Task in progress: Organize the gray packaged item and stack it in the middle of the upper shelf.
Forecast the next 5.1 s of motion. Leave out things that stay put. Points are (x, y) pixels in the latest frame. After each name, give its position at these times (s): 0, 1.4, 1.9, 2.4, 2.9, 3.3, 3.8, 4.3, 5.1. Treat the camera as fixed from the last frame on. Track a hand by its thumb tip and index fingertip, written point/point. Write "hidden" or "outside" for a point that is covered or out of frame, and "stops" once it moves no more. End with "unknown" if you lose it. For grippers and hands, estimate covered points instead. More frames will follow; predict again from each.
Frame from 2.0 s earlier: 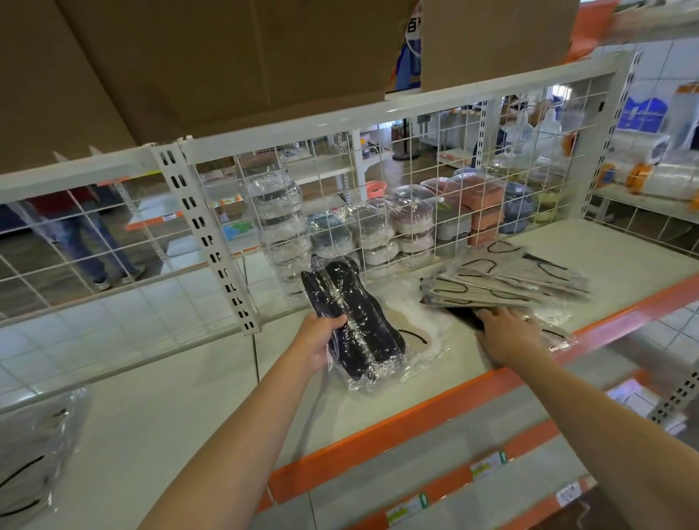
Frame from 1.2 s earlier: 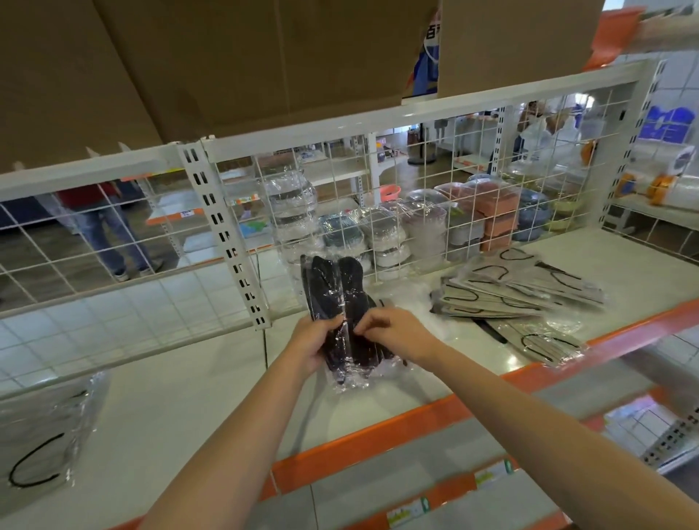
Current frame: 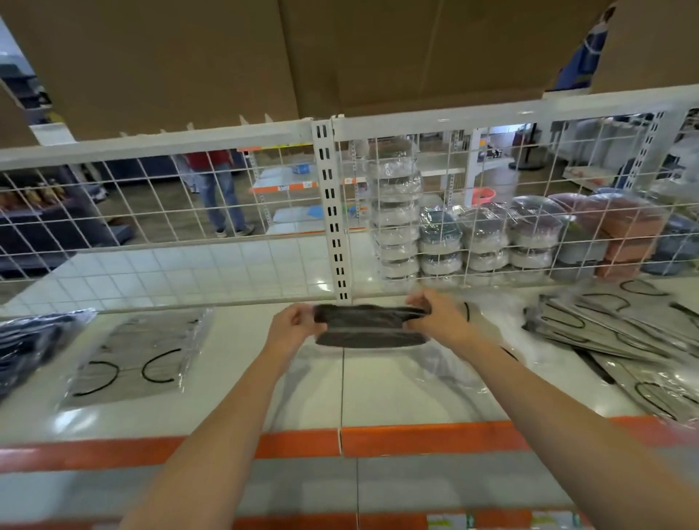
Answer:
bunch of black packaged masks: (369, 326) (169, 333) outside outside outside outside hidden hidden hidden
bunch of gray packaged masks: (489, 333) (489, 333) (489, 333) (489, 333) (489, 333) (489, 333) (489, 333) (467, 328) (448, 323)
left hand: (326, 329)/(319, 315) (77, 353)/(74, 342) outside outside outside (151, 321)/(153, 318) (336, 324)/(334, 322) (462, 316)/(451, 333) (460, 307)/(469, 309)
right hand: (404, 327)/(409, 306) (185, 334)/(194, 310) outside outside (41, 363)/(48, 339) (200, 323)/(206, 305) (401, 331)/(405, 316) (488, 324)/(488, 324) (557, 332)/(552, 333)

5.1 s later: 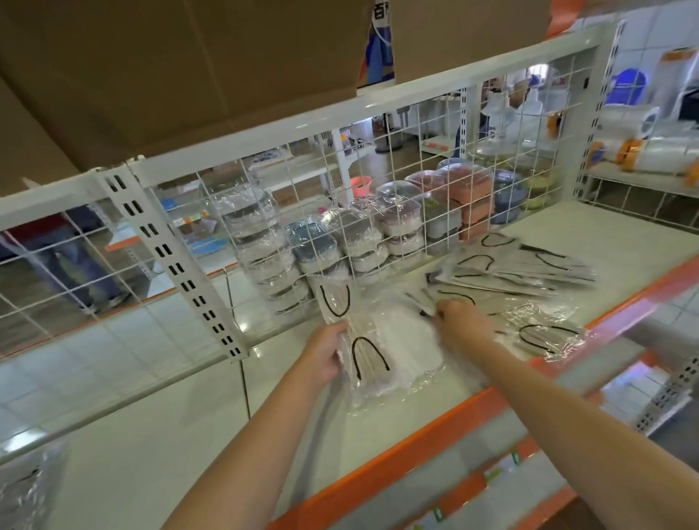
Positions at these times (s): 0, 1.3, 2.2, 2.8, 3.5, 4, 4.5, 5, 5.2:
bunch of gray packaged masks: (355, 333) (350, 326) (342, 338) (244, 335) (234, 322) (270, 383) (181, 418) outside outside
left hand: (353, 324)/(363, 320) (368, 320)/(379, 317) (330, 304)/(356, 316) (248, 344)/(243, 329) (183, 320)/(180, 311) (225, 404)/(205, 392) (119, 451)/(91, 429) outside outside
right hand: (444, 312)/(441, 313) (357, 282)/(338, 302) (353, 301)/(347, 315) (266, 351)/(266, 341) (267, 323)/(276, 305) (315, 364)/(318, 338) (223, 412)/(234, 393) outside outside

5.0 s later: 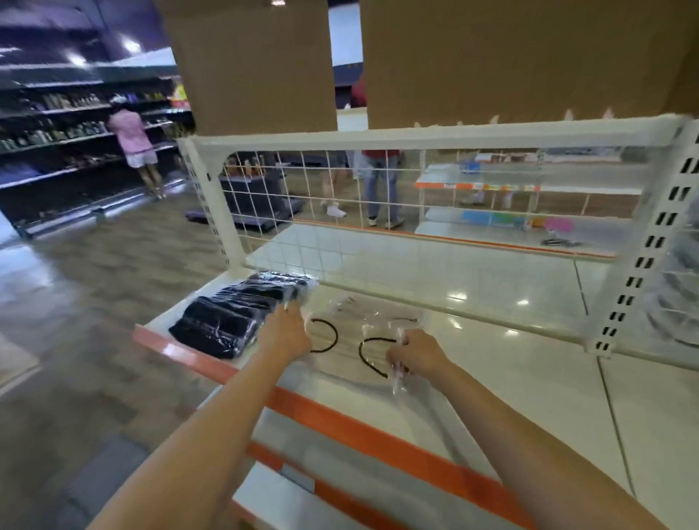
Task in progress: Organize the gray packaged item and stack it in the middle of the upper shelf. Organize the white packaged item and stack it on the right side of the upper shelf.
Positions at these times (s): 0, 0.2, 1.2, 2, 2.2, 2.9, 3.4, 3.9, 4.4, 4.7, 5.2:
left hand: (302, 336)/(289, 297) (291, 341)/(287, 327) (466, 364)/(463, 351) outside outside outside outside outside outside outside outside
right hand: (393, 360)/(398, 366) (389, 369)/(389, 371) (553, 383)/(551, 364) outside outside outside outside outside outside outside outside

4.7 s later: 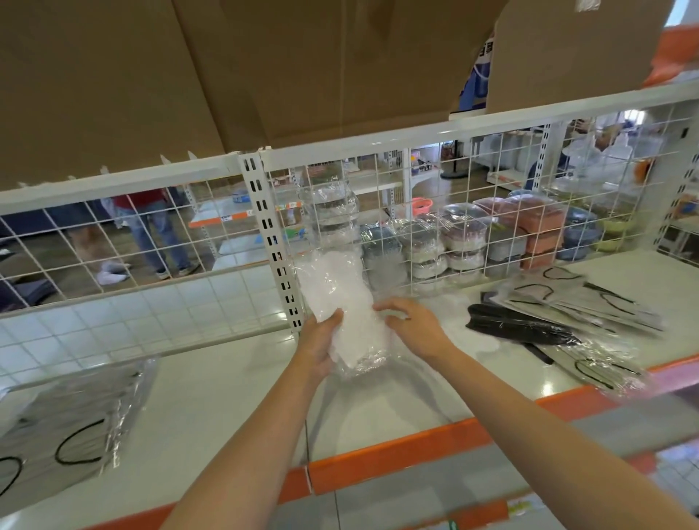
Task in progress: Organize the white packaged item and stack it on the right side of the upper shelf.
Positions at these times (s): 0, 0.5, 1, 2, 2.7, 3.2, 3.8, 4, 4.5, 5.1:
bunch of white packaged masks: (343, 309) (343, 308) (335, 315) (332, 355) (253, 339) (226, 356) (243, 362) stops
bunch of white packaged masks: (457, 326) (457, 326) (457, 326) (457, 326) (457, 326) (457, 326) (457, 326) (457, 326) (415, 330) (349, 319)
left hand: (345, 314)/(345, 308) (346, 322)/(345, 306) (311, 297)/(308, 289) (291, 372)/(284, 356) (204, 355)/(199, 340) (174, 366)/(172, 349) (209, 376)/(213, 372) (266, 366)/(265, 366) (394, 337)/(389, 353) (356, 323)/(358, 310)
right hand: (385, 319)/(369, 309) (379, 325)/(379, 325) (367, 323)/(378, 322) (370, 358)/(369, 342) (299, 338)/(302, 326) (270, 355)/(277, 348) (308, 342)/(317, 328) (362, 341)/(367, 329) (420, 345)/(422, 341) (461, 340)/(468, 330)

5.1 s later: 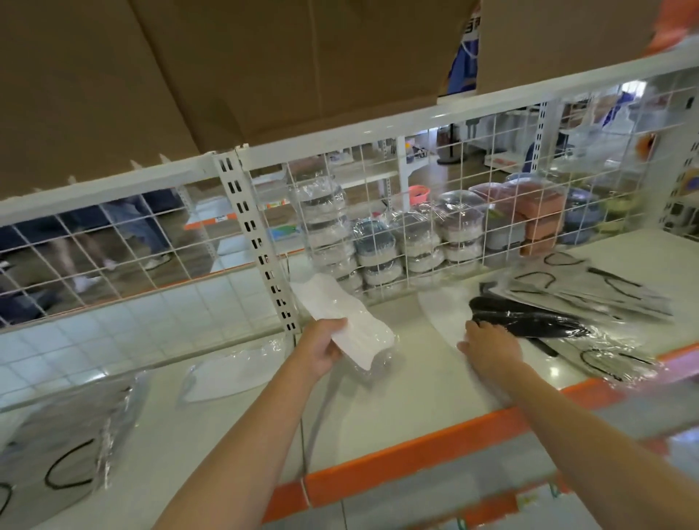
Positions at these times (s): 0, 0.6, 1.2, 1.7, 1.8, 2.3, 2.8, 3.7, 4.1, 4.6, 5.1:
bunch of white packaged masks: (344, 319) (370, 344) (356, 314) (355, 320) (360, 324) (360, 319) (354, 337) (356, 320) (339, 300) (350, 325) (341, 345)
left hand: (348, 326)/(351, 312) (356, 309)/(367, 317) (354, 318)/(351, 302) (345, 309)/(347, 302) (345, 307)/(352, 306) (354, 317)/(349, 306) (326, 323)/(338, 311) (359, 307)/(350, 294) (324, 286)/(317, 278) (307, 332)/(297, 307) (282, 359)/(274, 336)
right hand: (460, 336)/(468, 325) (459, 343)/(452, 335) (432, 323)/(438, 318) (455, 320)/(456, 315) (422, 305)/(429, 311) (420, 311)/(410, 310) (431, 345)/(434, 332) (372, 322)/(380, 287) (374, 316)/(387, 309) (386, 316)/(388, 296) (379, 349)/(379, 337)

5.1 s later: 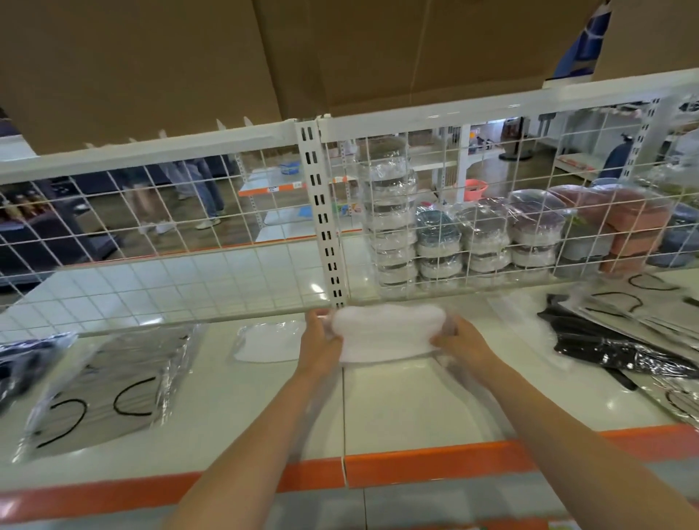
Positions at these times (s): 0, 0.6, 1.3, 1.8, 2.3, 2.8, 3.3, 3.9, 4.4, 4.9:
bunch of white packaged masks: (388, 333) (273, 353) stops
single white packaged mask: (530, 326) (530, 326) (530, 326) (530, 326) (489, 331) (504, 337) hidden hidden hidden hidden
black packaged mask: (623, 353) (623, 353) (623, 353) (623, 353) (623, 353) (641, 364) (583, 352) (404, 320) stops
gray packaged mask: (675, 396) (675, 396) (675, 396) (675, 396) (675, 396) (675, 396) (678, 388) (513, 349) (509, 310) (508, 324)
left hand: (332, 337)/(327, 312) (230, 366)/(216, 338) (341, 343)/(337, 333) (442, 342)/(438, 333) (481, 332)/(482, 336) (499, 337)/(499, 340) (531, 352)/(535, 355) (513, 345)/(521, 357) (531, 312)/(542, 302) (538, 306)/(550, 311)
right hand: (432, 345)/(432, 332) (317, 349)/(316, 342) (425, 334)/(428, 317) (536, 349)/(533, 339) (526, 339)/(523, 331) (584, 369)/(588, 349) (651, 413)/(677, 383) (590, 349)/(573, 351) (622, 312)/(620, 303) (627, 315)/(620, 318)

